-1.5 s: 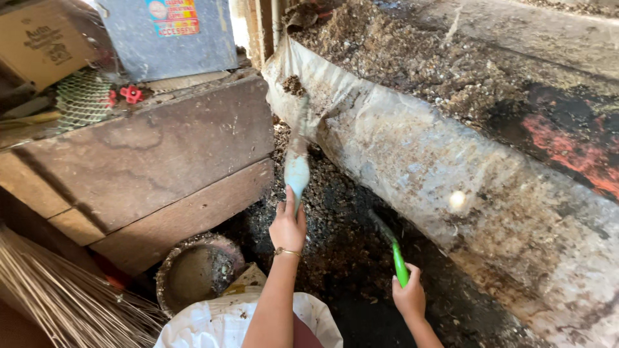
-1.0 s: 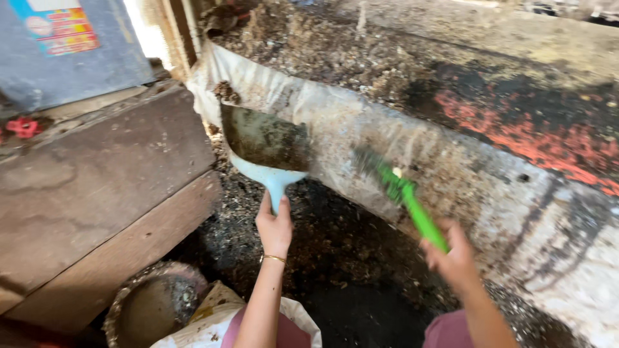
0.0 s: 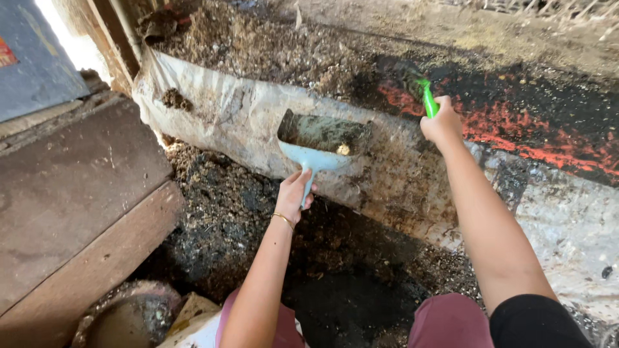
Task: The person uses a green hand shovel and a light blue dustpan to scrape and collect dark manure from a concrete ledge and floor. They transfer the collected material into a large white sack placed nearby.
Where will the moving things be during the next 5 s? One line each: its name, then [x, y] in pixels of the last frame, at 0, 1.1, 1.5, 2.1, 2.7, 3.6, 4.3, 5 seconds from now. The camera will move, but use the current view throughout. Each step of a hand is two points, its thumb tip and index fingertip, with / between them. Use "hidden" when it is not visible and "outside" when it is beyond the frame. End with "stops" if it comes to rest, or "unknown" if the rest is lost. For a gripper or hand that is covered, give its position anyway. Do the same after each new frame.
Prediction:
light blue dustpan: [321, 143] [317, 127] [318, 125] [321, 123] stops
green hand shovel: [422, 87] [415, 82] [412, 70] [399, 48] [392, 57] [404, 70] [380, 73] [385, 61]
left hand: [309, 171]/[311, 173] [306, 152]/[306, 154] [305, 148]/[307, 153] [306, 147]/[306, 152] [306, 148]/[309, 154] [308, 143]/[309, 149] [309, 142]/[308, 146] [308, 141]/[307, 144]
right hand: [422, 119]/[432, 102] [429, 111]/[437, 99] [420, 94]/[427, 80] [408, 68]/[415, 59] [413, 84]/[414, 67] [409, 103]/[417, 85] [397, 108]/[399, 93] [408, 101]/[408, 82]

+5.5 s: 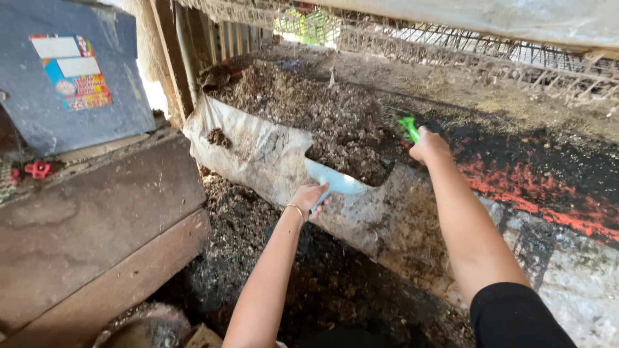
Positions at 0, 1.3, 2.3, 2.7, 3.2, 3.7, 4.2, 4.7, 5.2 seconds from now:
green hand shovel: [407, 125] [411, 137] [396, 139] [393, 129] [373, 136] [401, 138] [429, 137] [392, 152] [451, 137]
right hand: [418, 151]/[421, 138] [415, 169]/[423, 153] [407, 179]/[409, 161] [414, 166]/[413, 147] [394, 171]/[390, 152] [415, 172]/[415, 157] [447, 178]/[444, 159] [417, 193]/[413, 168] [452, 167]/[465, 146]

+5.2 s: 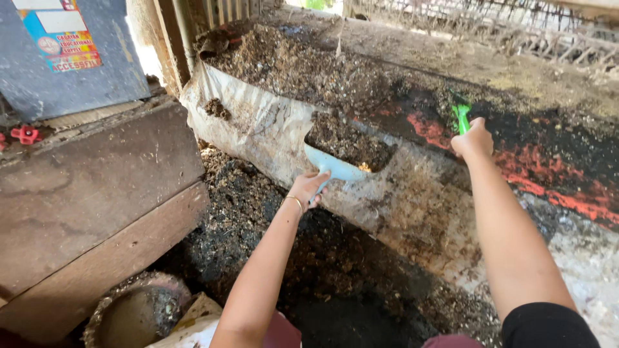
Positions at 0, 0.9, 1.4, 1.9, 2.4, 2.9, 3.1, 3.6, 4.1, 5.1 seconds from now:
light blue dustpan: [346, 151] [345, 148] [335, 151] [319, 160] [238, 166] [210, 131] [215, 136] [234, 142] [211, 205] [213, 216]
green hand shovel: [460, 114] [379, 106] [376, 106] [347, 139] [291, 160] [269, 161] [273, 166] [269, 165] [256, 180] [236, 182]
left hand: [328, 172]/[325, 175] [328, 172]/[324, 183] [317, 174]/[312, 178] [300, 182]/[298, 188] [238, 188]/[233, 194] [231, 151]/[225, 155] [234, 154]/[234, 158] [228, 174]/[219, 163] [230, 247]/[208, 237] [229, 258]/[208, 249]
right hand: [459, 146]/[475, 124] [399, 146]/[395, 123] [391, 143]/[390, 126] [370, 170]/[367, 151] [302, 185]/[307, 168] [279, 186]/[282, 172] [284, 193]/[285, 177] [279, 191]/[282, 175] [268, 195]/[271, 193] [261, 201]/[250, 186]

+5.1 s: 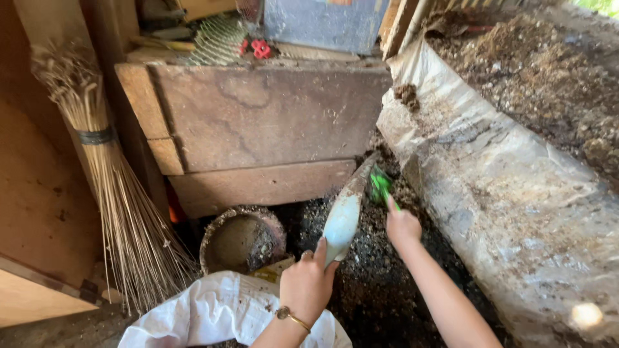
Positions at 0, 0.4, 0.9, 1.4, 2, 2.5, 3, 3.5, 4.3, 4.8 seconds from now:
light blue dustpan: [346, 213] [322, 230] [336, 233] [361, 221] [358, 228] [354, 223] [381, 211] [361, 205] [367, 210] [199, 275]
green hand shovel: [380, 186] [377, 172] [412, 206] [412, 214] [391, 200] [396, 198] [413, 212] [423, 219] [398, 230] [408, 258]
left hand: [337, 266]/[323, 242] [314, 289]/[299, 262] [328, 284]/[314, 257] [342, 274]/[330, 247] [344, 275]/[328, 250] [341, 272]/[326, 247] [363, 254]/[356, 230] [351, 255]/[346, 229] [353, 257]/[344, 233] [182, 335]/[192, 330]
right hand: [394, 220]/[391, 198] [384, 190]/[385, 182] [426, 241]/[421, 217] [415, 243]/[427, 230] [395, 213]/[396, 214] [391, 231]/[398, 230] [414, 249]/[426, 226] [411, 254]/[424, 235] [395, 266]/[408, 252] [414, 301]/[421, 290]

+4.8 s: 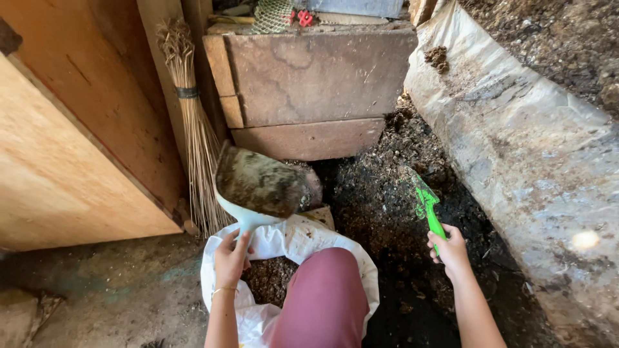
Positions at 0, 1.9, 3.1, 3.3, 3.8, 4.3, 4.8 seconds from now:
light blue dustpan: [256, 189] hidden [239, 219] stops
green hand shovel: [426, 198] hidden [409, 153] [405, 162] [402, 167] [395, 169] [396, 168]
metal scraper with teal handle: hidden outside [427, 179] [440, 179] [470, 185] [431, 202] [426, 189]
left hand: [244, 233]/[250, 234] outside [412, 195]/[408, 194] [416, 198]/[409, 182] [397, 189]/[398, 189] [385, 189]/[388, 184] [385, 187]/[390, 182]

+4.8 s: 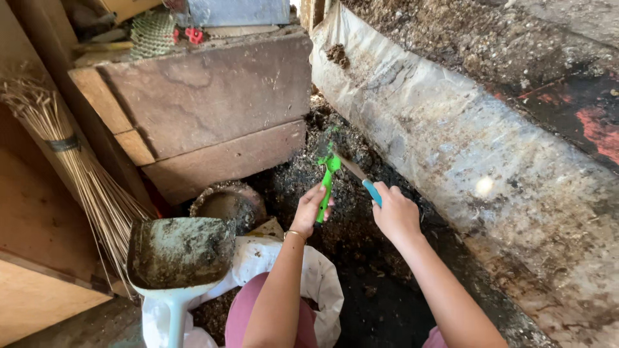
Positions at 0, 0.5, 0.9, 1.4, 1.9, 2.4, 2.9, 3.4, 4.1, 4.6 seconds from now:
green hand shovel: [331, 164] [322, 161] [340, 165] [335, 169] [347, 173] [334, 170] [330, 173] [326, 182] [334, 179] [331, 173]
metal scraper with teal handle: [362, 178] [353, 160] [364, 134] [370, 158] [368, 140] [381, 146] [362, 181] [353, 177] [357, 146] [375, 144]
left hand: [326, 186]/[330, 180] [320, 185]/[324, 179] [329, 192]/[332, 183] [328, 192]/[332, 187] [337, 200]/[339, 191] [332, 202]/[328, 190] [326, 209]/[317, 202] [321, 212]/[316, 204] [329, 213]/[322, 207] [326, 195]/[323, 195]
right hand: [375, 204]/[376, 189] [372, 182]/[375, 171] [377, 155]/[382, 145] [383, 181]/[385, 170] [378, 160]/[380, 147] [384, 171]/[388, 161] [379, 206]/[373, 192] [364, 195]/[360, 188] [362, 165]/[366, 158] [376, 160]/[380, 153]

